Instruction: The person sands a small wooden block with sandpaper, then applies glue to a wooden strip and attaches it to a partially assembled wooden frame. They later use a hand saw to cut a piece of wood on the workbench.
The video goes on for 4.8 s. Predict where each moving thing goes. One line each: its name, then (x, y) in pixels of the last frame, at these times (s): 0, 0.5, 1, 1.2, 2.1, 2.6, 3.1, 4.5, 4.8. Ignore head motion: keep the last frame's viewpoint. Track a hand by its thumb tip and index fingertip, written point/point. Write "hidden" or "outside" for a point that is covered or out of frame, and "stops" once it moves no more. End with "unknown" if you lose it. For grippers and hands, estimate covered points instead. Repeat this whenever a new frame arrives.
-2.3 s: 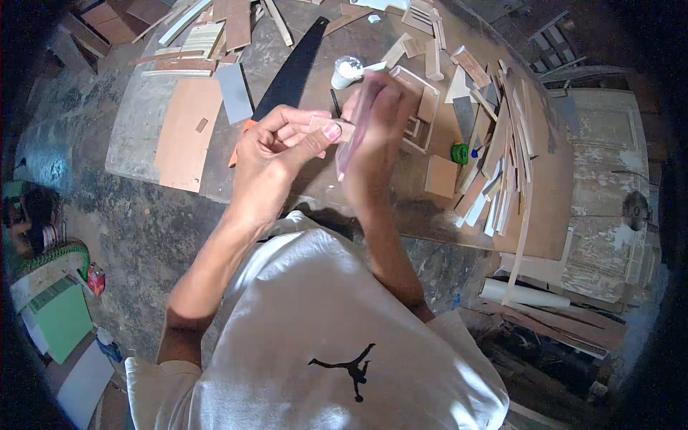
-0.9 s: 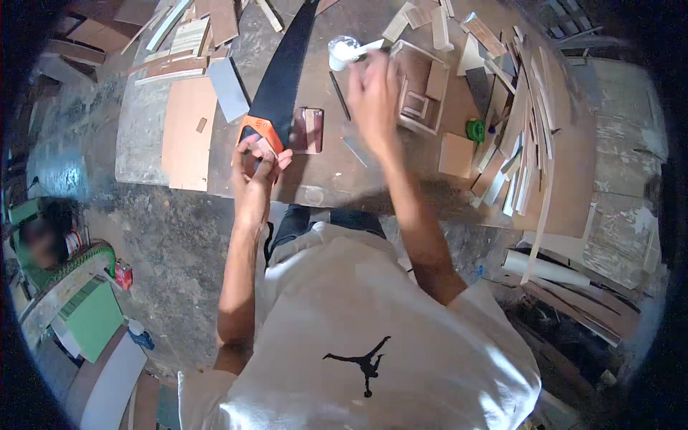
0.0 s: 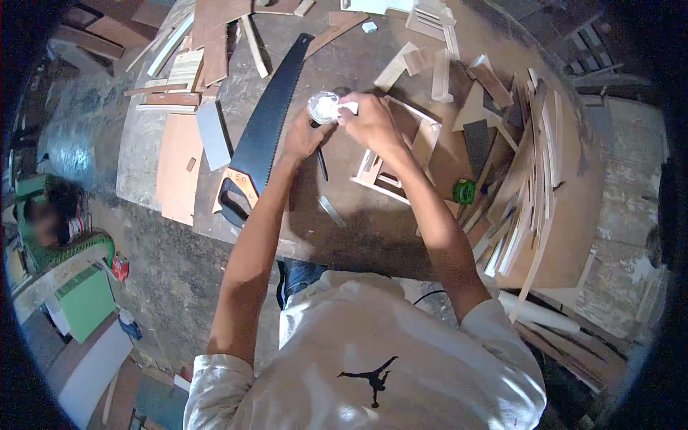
small wooden block: (315, 125) (297, 121) (280, 195) (290, 202) (313, 258) (307, 237) (277, 222) (297, 235) (281, 240)
glue-coated wooden spreader stick: (344, 107) (364, 98) (372, 162) (375, 187) (379, 250) (395, 237) (320, 227) (384, 235) (362, 221)
left hand: (333, 124)/(325, 106) (306, 125)/(299, 111) (263, 190)/(279, 175) (274, 214)/(281, 185) (310, 280)/(301, 233) (302, 246)/(303, 216) (268, 235)/(276, 217) (292, 251)/(277, 221) (277, 258)/(260, 230)
right hand: (340, 111)/(342, 103) (383, 103)/(383, 93) (408, 191)/(400, 175) (407, 213)/(393, 194) (408, 264)/(401, 247) (424, 251)/(417, 231) (361, 233)/(353, 213) (411, 254)/(409, 242) (393, 247)/(390, 232)

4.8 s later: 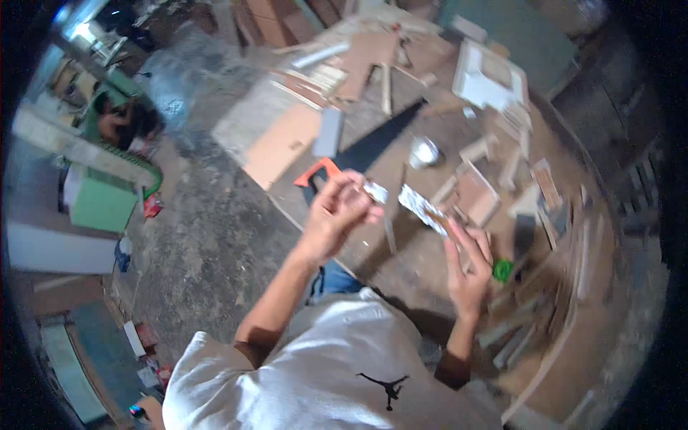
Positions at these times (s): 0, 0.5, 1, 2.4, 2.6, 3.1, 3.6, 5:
small wooden block: (373, 191) (343, 194) (329, 183) (322, 187) (325, 190) (330, 191) (326, 187) (354, 196)
glue-coated wooden spreader stick: (432, 215) (405, 211) (404, 213) (394, 210) (382, 212) (385, 221) (387, 223) (399, 214)
left hand: (364, 202)/(361, 179) (326, 202)/(332, 191) (325, 196)/(335, 171) (316, 200)/(318, 172) (320, 203)/(320, 175) (324, 205)/(322, 180) (321, 196)/(325, 174) (348, 203)/(356, 184)
right hand: (448, 243)/(453, 221) (419, 235)/(422, 213) (416, 239)/(419, 217) (412, 239)/(416, 219) (406, 241)/(409, 220) (411, 247)/(411, 228) (411, 250)/(412, 229) (421, 247)/(427, 227)

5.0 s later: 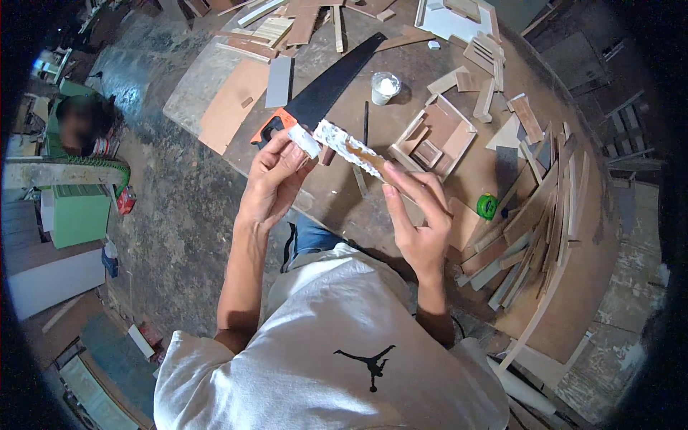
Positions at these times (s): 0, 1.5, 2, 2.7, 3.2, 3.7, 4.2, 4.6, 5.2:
small wooden block: (304, 141) (406, 135) (418, 139) (412, 138) (402, 145) stops
glue-coated wooden spreader stick: (359, 154) (407, 87) stops
left hand: (298, 150)/(305, 127) (407, 149)/(405, 124) (419, 149)/(420, 124) (412, 152)/(405, 128) (403, 151)/(396, 132) (400, 153)/(394, 141) (392, 155)/(392, 144) (392, 146)/(391, 142) (410, 128)/(402, 130)
right hand: (391, 189)/(394, 165) (452, 179)/(453, 177) (430, 171)/(448, 155) (416, 161)/(432, 142) (412, 156)/(426, 141) (413, 154)/(421, 145) stops

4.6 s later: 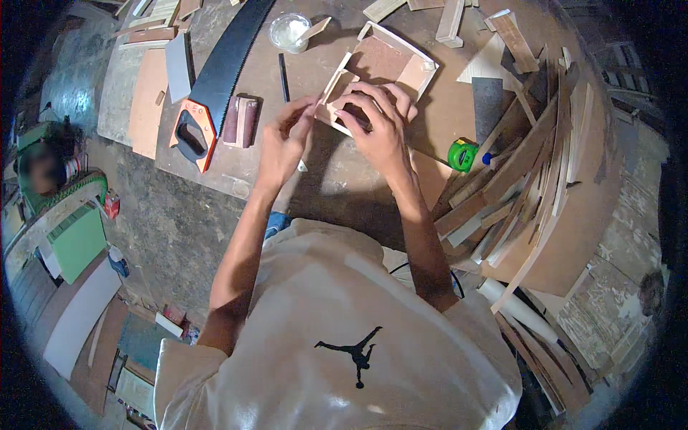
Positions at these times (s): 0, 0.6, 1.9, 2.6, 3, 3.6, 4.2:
left hand: (312, 112)/(315, 102) (329, 85)/(327, 83) (328, 86)/(327, 81) (327, 87)/(333, 79) (326, 87)/(333, 80) (326, 87)/(333, 80) (321, 87)/(328, 79)

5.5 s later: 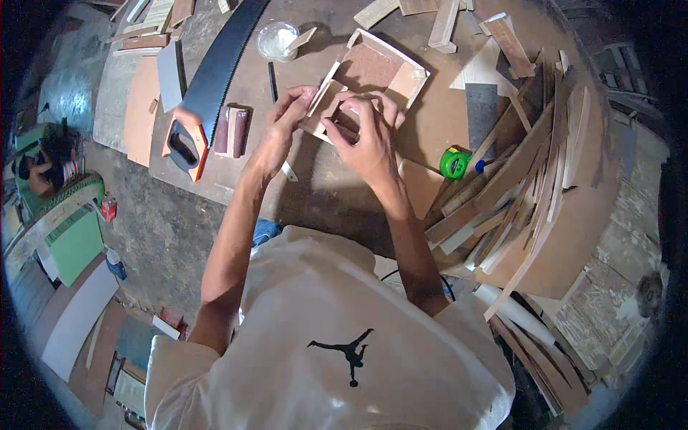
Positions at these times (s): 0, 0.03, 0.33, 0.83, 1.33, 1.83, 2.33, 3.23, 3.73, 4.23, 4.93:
left hand: (306, 94)/(317, 91) (306, 94)/(317, 91) (329, 118)/(308, 89) (327, 104)/(318, 94) (325, 107)/(315, 96) (325, 106)/(316, 95) (326, 105)/(316, 94) (328, 104)/(320, 95) (324, 106)/(317, 95) (323, 114)/(313, 98) (325, 114)/(315, 99)
right hand: (330, 125)/(347, 100) (330, 125)/(347, 100) (339, 134)/(361, 110) (324, 149)/(342, 114) (321, 146)/(342, 107) (320, 148)/(340, 107) (317, 151)/(336, 108) (320, 149)/(339, 112) (335, 140)/(350, 111) (336, 95)/(351, 66) (337, 97)/(348, 67)

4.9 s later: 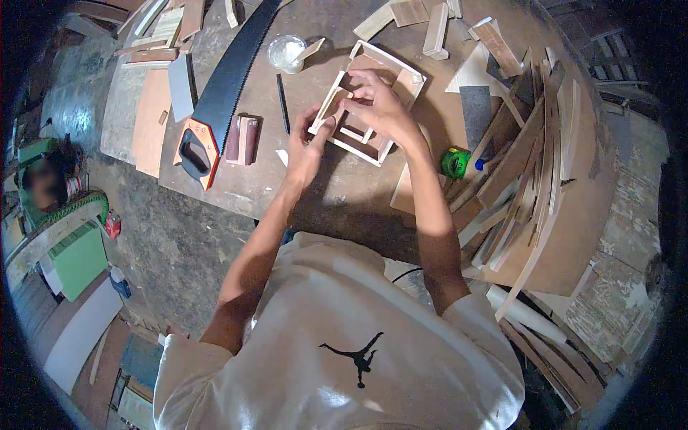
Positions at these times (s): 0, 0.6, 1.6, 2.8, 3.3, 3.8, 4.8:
left hand: (332, 120)/(321, 108) (333, 120)/(323, 108) (332, 120)/(322, 107) (331, 117)/(321, 107) (332, 113)/(324, 105) (332, 115)/(324, 106) (313, 95)/(321, 86)
right hand: (342, 104)/(350, 77) (342, 103)/(352, 75) (342, 104)/(352, 77) (357, 120)/(363, 95) (330, 152)/(346, 112) (333, 160)/(342, 123) (338, 160)/(353, 132)

